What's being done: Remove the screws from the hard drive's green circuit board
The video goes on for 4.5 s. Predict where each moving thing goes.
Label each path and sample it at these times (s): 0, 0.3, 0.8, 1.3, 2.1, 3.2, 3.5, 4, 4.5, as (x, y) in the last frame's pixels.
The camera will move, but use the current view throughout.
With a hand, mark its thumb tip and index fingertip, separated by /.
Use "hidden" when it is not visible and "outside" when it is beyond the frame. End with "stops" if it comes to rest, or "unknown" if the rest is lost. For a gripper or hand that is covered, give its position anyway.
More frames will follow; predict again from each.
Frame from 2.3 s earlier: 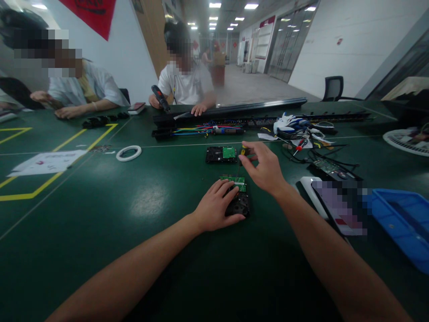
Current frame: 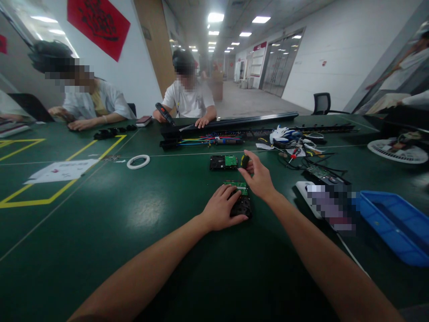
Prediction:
right hand: (242, 169)/(245, 151) (242, 170)/(246, 150) (242, 169)/(244, 151) (243, 167)/(244, 150) (243, 166)/(245, 150) (245, 166)/(247, 150) (244, 166)/(248, 151) (247, 165)/(248, 151) (249, 163)/(247, 149)

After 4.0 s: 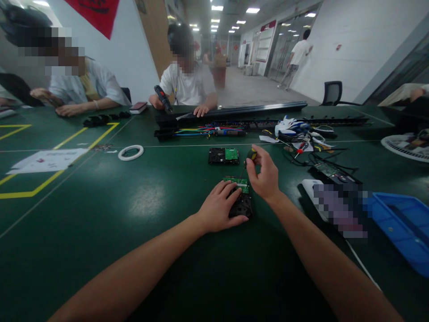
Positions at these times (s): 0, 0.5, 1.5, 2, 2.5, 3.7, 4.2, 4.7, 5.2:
black and yellow screwdriver: (250, 158) (251, 158) (251, 165) (250, 166) (249, 166) (256, 173) (257, 175) stops
left hand: (248, 220)/(245, 190) (248, 220)/(244, 190) (248, 221)/(244, 190) (248, 221)/(244, 190) (258, 210)/(245, 194) (239, 227)/(244, 201) (236, 228)/(246, 205) stops
right hand: (249, 161)/(252, 144) (253, 159)/(250, 143) (255, 171)/(253, 151) (247, 171)/(251, 151) (247, 171)/(249, 153) (254, 180)/(258, 158) (256, 180)/(260, 159) stops

